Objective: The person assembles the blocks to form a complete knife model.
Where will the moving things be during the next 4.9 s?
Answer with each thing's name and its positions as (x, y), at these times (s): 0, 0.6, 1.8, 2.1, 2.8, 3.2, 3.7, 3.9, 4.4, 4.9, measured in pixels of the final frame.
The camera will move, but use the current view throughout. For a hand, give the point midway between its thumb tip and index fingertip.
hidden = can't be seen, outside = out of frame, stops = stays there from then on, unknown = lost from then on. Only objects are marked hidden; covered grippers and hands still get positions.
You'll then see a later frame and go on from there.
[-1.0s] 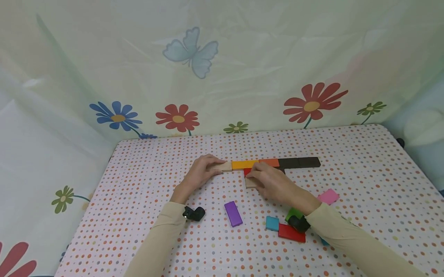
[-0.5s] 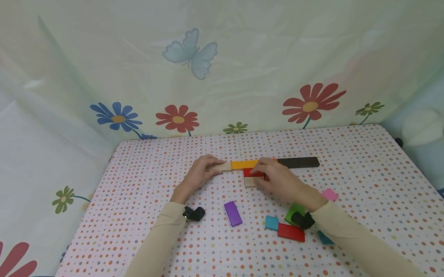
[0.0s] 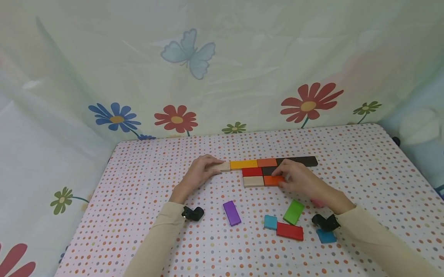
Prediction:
purple rectangular block: (232, 213) (232, 213) (252, 196) (257, 190) stops
left hand: (232, 167) (232, 167) (232, 167) (232, 167) (232, 167) (232, 167) (232, 167) (232, 167) (238, 166) (267, 186)
right hand: (285, 181) (252, 204) (259, 199) (263, 192) (261, 193) (261, 193) (261, 192) (266, 187) (290, 195) (298, 217)

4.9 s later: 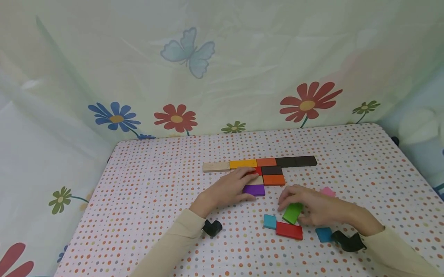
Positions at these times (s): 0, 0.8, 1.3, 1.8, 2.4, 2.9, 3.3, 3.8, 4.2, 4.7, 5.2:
green rectangular block: (293, 212) (293, 212) (284, 194) (278, 186) (277, 189) stops
right hand: (298, 217) (299, 215) (288, 197) (283, 188) (282, 191) (281, 191) (281, 191) (282, 192) (282, 191) (289, 207) (290, 234)

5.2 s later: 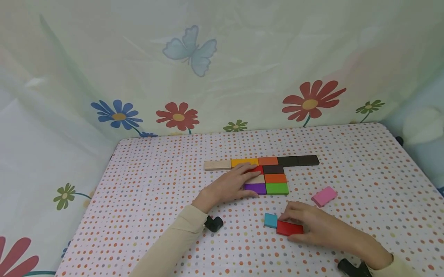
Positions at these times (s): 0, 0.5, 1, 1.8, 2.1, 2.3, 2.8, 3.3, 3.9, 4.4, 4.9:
red rectangular block: (290, 229) (291, 229) (296, 179) (295, 168) (295, 168) (294, 169) (292, 171) stops
pink rectangular block: (324, 196) (324, 196) (324, 196) (324, 196) (324, 196) (324, 196) (324, 196) (319, 198) (311, 188) (297, 178) (295, 179)
left hand: (269, 184) (281, 181) (282, 182) unknown
right hand: (291, 233) (292, 234) (299, 184) (299, 171) (299, 170) (299, 171) (300, 173) (322, 200) (316, 190) (302, 181) (300, 182)

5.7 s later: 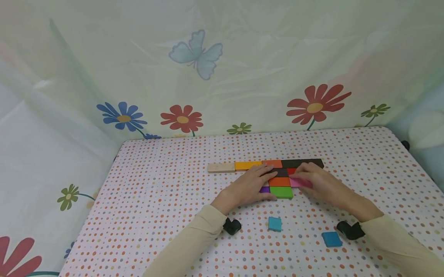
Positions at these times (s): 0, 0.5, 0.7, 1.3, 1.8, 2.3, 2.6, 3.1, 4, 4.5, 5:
small light blue square block: (275, 224) (275, 224) (275, 224) (275, 223) (302, 199) (319, 174) (316, 172) stops
darker blue square block: (332, 239) (332, 239) (332, 239) (332, 239) (332, 239) (332, 239) (332, 239) (332, 239) (332, 239) (332, 239) (321, 229)
right hand: (304, 184) (301, 186) (288, 201) (280, 228) (307, 203) (326, 177) (323, 174) (322, 175) (323, 180) (334, 246) (325, 231)

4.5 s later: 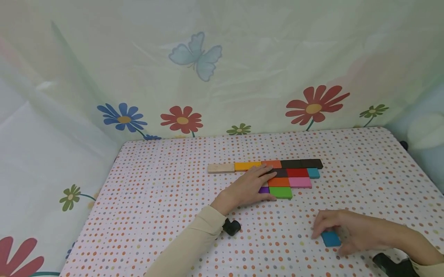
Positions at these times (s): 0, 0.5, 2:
darker blue square block: (331, 239) (320, 229) (298, 192)
right hand: (332, 246) (324, 230) (305, 194)

